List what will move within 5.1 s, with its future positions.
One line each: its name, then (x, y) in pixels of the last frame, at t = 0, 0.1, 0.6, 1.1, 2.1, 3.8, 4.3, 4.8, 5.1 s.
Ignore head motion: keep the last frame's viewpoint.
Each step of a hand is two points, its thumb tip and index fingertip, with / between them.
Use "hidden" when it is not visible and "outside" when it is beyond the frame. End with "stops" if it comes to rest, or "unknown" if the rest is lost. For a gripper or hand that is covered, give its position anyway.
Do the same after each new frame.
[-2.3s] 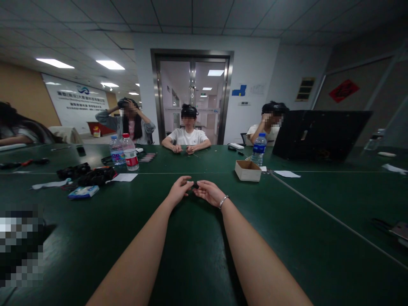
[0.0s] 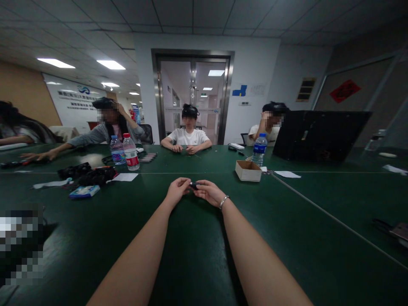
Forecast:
small black device with metal end: (194, 186) (194, 187) (194, 186) (194, 186) (194, 186) hidden hidden (221, 197) (201, 188)

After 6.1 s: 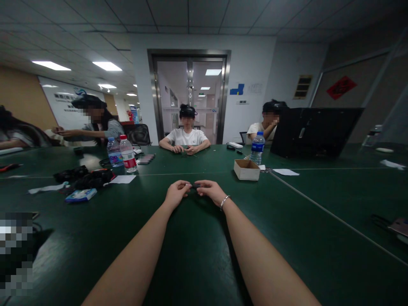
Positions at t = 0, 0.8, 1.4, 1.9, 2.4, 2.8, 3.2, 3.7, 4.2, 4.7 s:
right hand: (197, 191)/(195, 183) (198, 186)/(198, 182) stops

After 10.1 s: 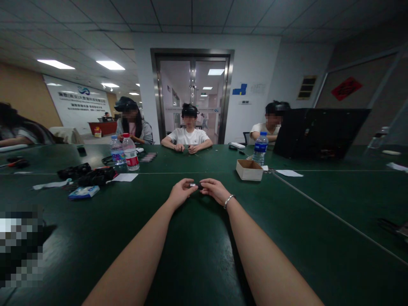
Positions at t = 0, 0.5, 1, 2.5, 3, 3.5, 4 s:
left hand: (197, 187)/(195, 183) (196, 186)/(195, 186) (194, 182)/(194, 188) (193, 182)/(193, 187) (194, 184)/(193, 185) (165, 183)/(163, 181) (9, 231)/outside
right hand: (201, 185)/(201, 183) (201, 185)/(201, 183) (201, 185)/(201, 183) (200, 191)/(200, 183) (197, 193)/(197, 185) (197, 186)/(198, 185) (203, 186)/(204, 185)

